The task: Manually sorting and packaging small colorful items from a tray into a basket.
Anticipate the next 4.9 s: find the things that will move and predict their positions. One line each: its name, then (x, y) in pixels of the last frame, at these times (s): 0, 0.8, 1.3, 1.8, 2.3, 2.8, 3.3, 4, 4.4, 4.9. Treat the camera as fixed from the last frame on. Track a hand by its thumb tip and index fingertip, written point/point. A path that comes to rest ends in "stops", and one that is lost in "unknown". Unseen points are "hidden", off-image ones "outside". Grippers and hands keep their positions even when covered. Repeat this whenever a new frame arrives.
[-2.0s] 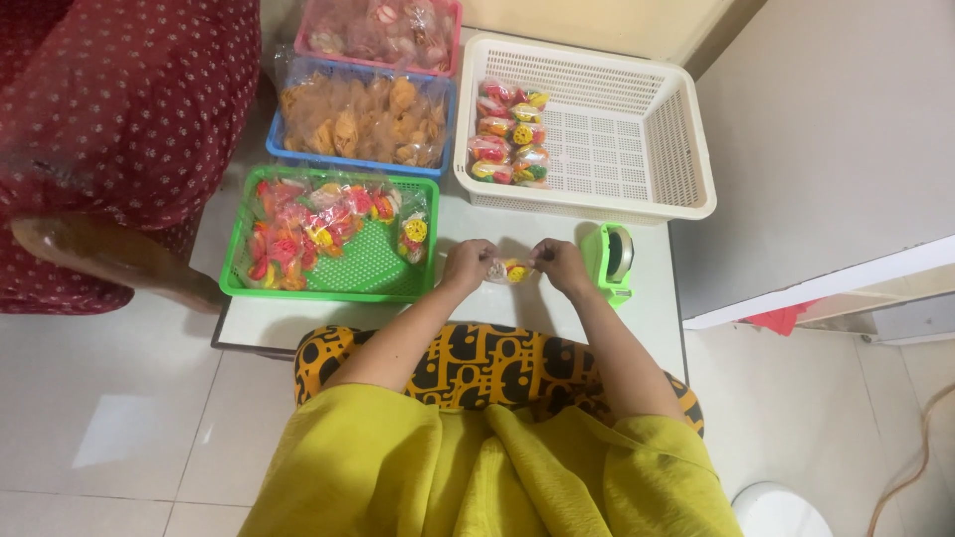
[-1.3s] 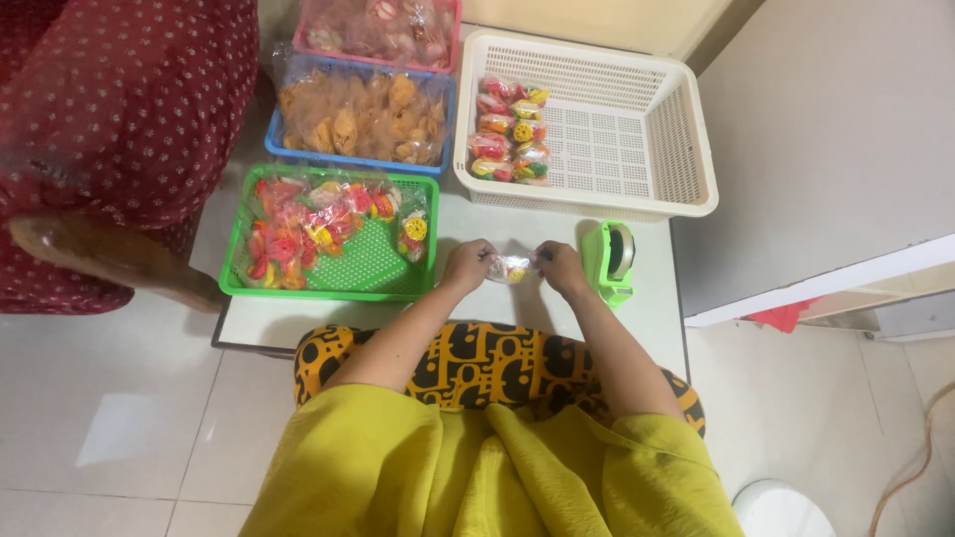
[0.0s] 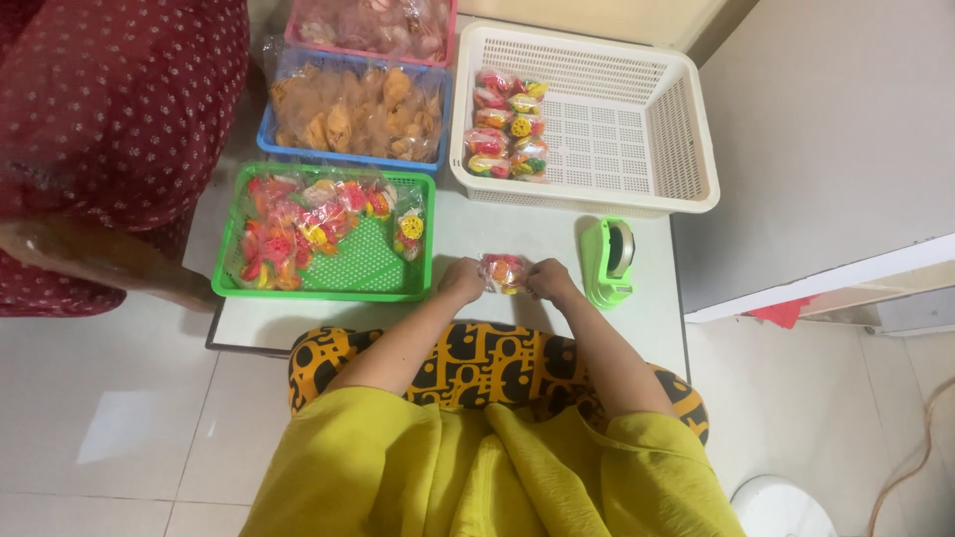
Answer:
left hand: (481, 284)/(484, 284) (484, 273)/(484, 273) (487, 263)/(489, 259) (489, 266)/(492, 260) (491, 263)/(490, 256) (493, 263)/(499, 254) (506, 275)/(509, 261) (496, 262)/(496, 255) (502, 264)/(501, 259) (509, 261)/(505, 262)
right hand: (529, 281)/(527, 281) (533, 274)/(533, 258) (533, 262)/(533, 251) (524, 244)/(526, 231) (511, 250)/(501, 241) (521, 268)/(509, 259) (524, 259)/(521, 259) (510, 257)/(506, 233) (519, 263)/(517, 253) (521, 259)/(518, 247)

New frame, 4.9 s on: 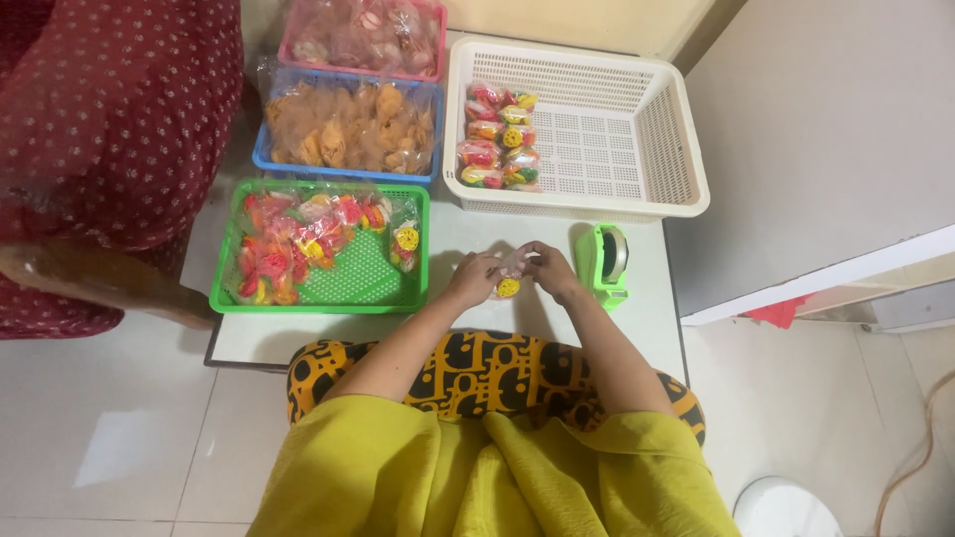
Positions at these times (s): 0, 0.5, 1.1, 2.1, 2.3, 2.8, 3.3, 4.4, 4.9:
right hand: (517, 267)/(515, 256) (513, 263)/(510, 260) (503, 281)/(503, 263) (502, 279)/(502, 270) (502, 277)/(501, 270) (505, 264)/(511, 257) (505, 261)/(501, 254) (499, 268)/(500, 268) (500, 265)/(502, 272)

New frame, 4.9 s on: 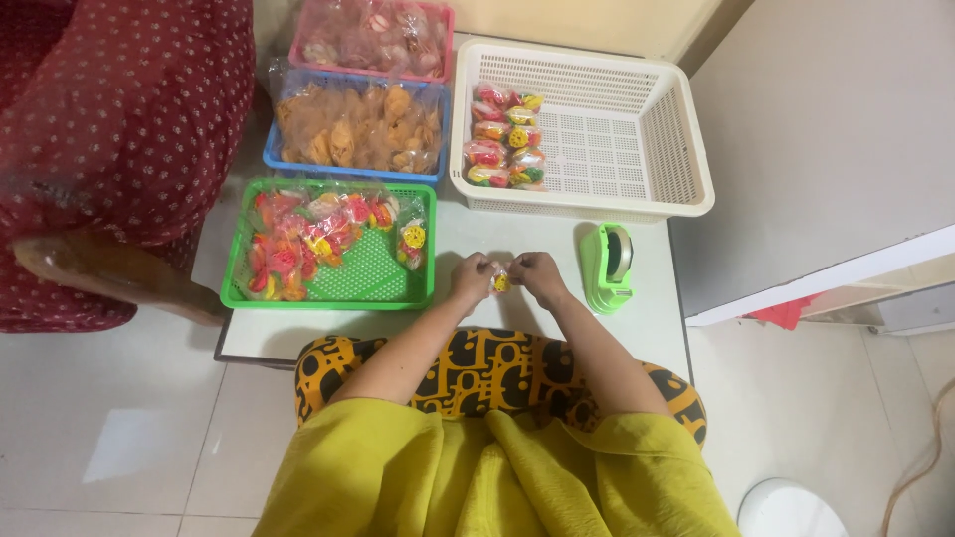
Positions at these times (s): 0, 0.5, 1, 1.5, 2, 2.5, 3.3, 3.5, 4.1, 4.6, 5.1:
clear packet of colorful snacks: (498, 276) (510, 260) (515, 270) (516, 259) (515, 262) (517, 266) stops
left hand: (495, 264)/(491, 265) (508, 252)/(506, 251) (510, 267)/(516, 245) (519, 274)/(522, 255) (521, 280)/(532, 255) (517, 278)/(527, 255) (517, 285)/(531, 263) (517, 285)/(530, 263) (520, 286)/(533, 264) (519, 285)/(532, 264) (517, 280)/(522, 253)
right hand: (505, 264)/(507, 272) (517, 258)/(522, 264) (513, 278)/(510, 244) (515, 265)/(521, 236) (518, 270)/(536, 237) (577, 257)/(583, 240) (622, 277)/(620, 285) (623, 280)/(622, 286) (622, 302)/(623, 300) (594, 328)/(587, 325) (530, 264)/(524, 255)

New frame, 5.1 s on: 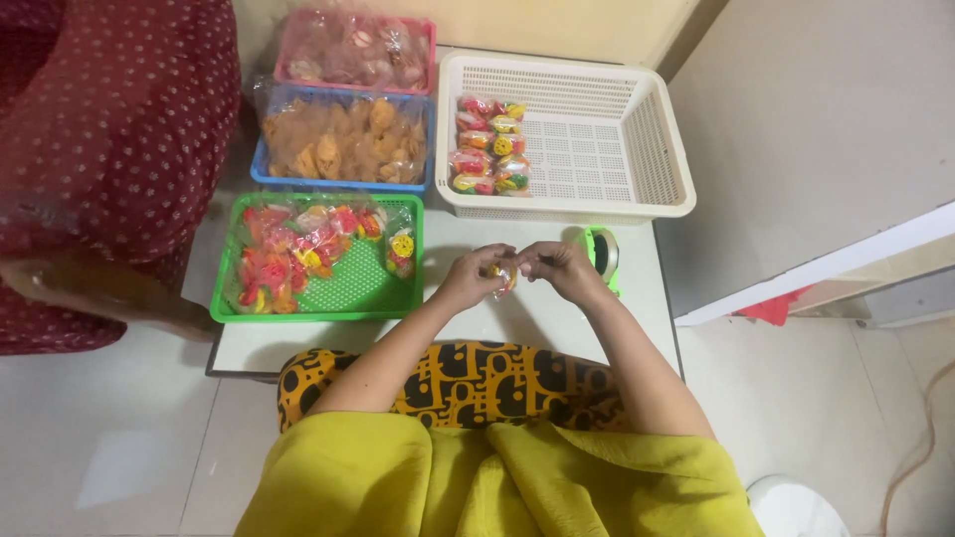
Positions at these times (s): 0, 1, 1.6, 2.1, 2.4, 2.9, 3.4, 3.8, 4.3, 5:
clear packet of colorful snacks: (503, 276) (482, 266) (483, 267) (493, 260) (485, 246) (489, 191) (483, 120) (470, 117) (476, 142) (476, 142)
left hand: (506, 284)/(511, 258) (493, 277)/(505, 257) (495, 280)/(508, 263) (497, 268)/(508, 246) (488, 254)/(486, 212) (492, 210)/(483, 176) (477, 144)/(467, 107) (468, 144)/(463, 115) (435, 183)/(439, 167) (407, 233)/(404, 213)
right hand: (518, 267)/(512, 259) (495, 269)/(495, 217) (497, 272)/(507, 224) (498, 261)/(501, 223) (506, 245)/(504, 222) (497, 211)/(504, 185) (496, 141)/(501, 124) (483, 151)/(484, 135) (502, 180)/(505, 155) (488, 262)/(485, 245)

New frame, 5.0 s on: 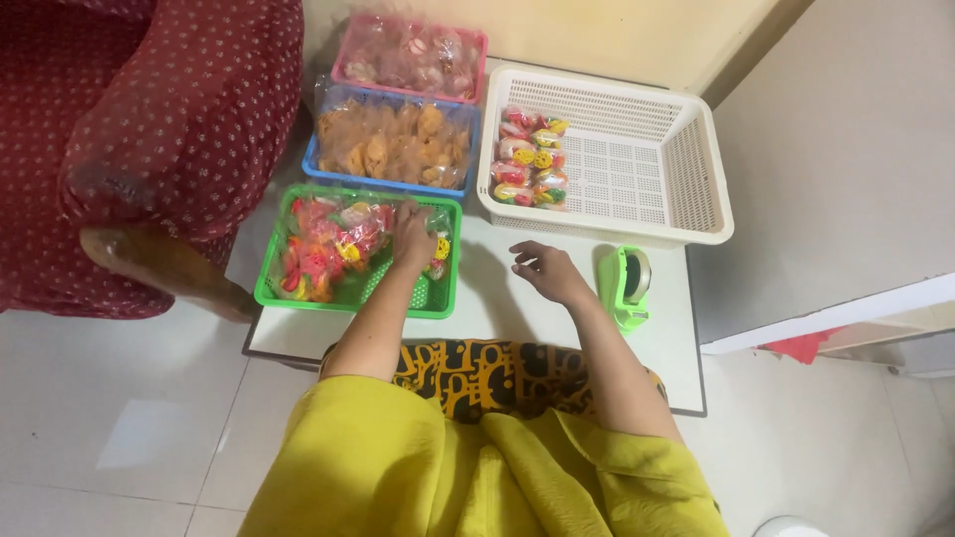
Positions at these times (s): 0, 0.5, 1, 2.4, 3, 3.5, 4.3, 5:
clear packet of colorful snacks with yellow wheel: (439, 249) (437, 248) (500, 270) (528, 296) (536, 309) (531, 294) stops
left hand: (435, 234)/(434, 214) (441, 226)/(442, 225) (501, 244)/(501, 242) (520, 306)/(532, 272) (534, 329)/(535, 298) (535, 297)/(531, 274) (531, 267)/(534, 275) (533, 277)/(536, 282)
right hand: (516, 269)/(513, 252) (520, 268)/(518, 249) (487, 291)/(510, 238) (550, 273)/(536, 241) (536, 277)/(538, 271) (536, 290)/(538, 267) (547, 270)/(546, 276) (558, 275)/(548, 278)

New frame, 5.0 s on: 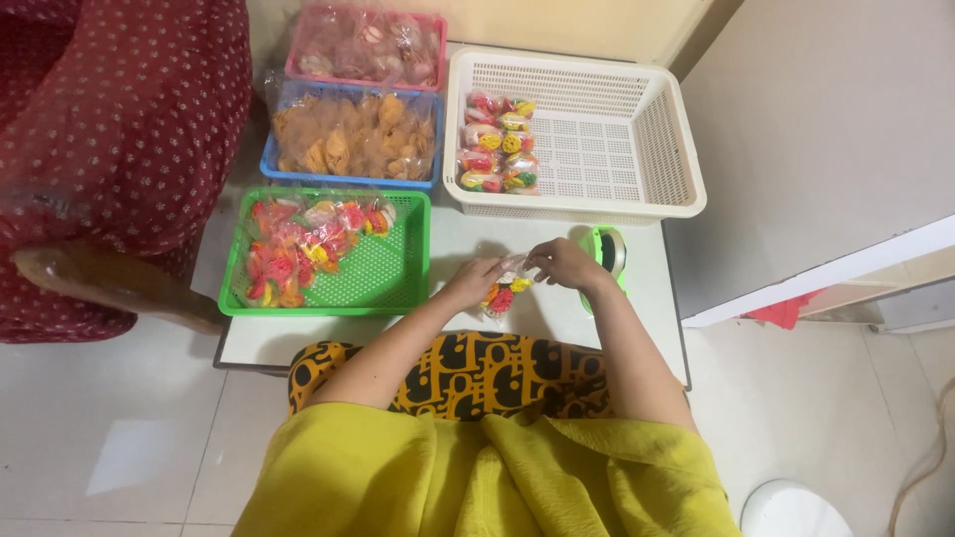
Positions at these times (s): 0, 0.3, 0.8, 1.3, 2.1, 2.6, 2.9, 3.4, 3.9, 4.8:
left hand: (508, 267)/(513, 271) (509, 260)/(514, 266) (515, 293)/(508, 252) (512, 299)/(508, 265) (510, 303)/(512, 264) (517, 317)/(523, 275) (520, 296)/(516, 268) (520, 279)/(515, 271) (509, 258)/(503, 268) (499, 240)/(502, 244)
right hand: (534, 263)/(525, 266) (526, 282)/(521, 275) (525, 262)/(519, 250) (533, 254)/(530, 265) (529, 287)/(526, 279) (528, 280)/(517, 275) (514, 267)/(520, 262) (519, 269)/(520, 264) (516, 259)/(524, 227) (522, 243)/(522, 243)

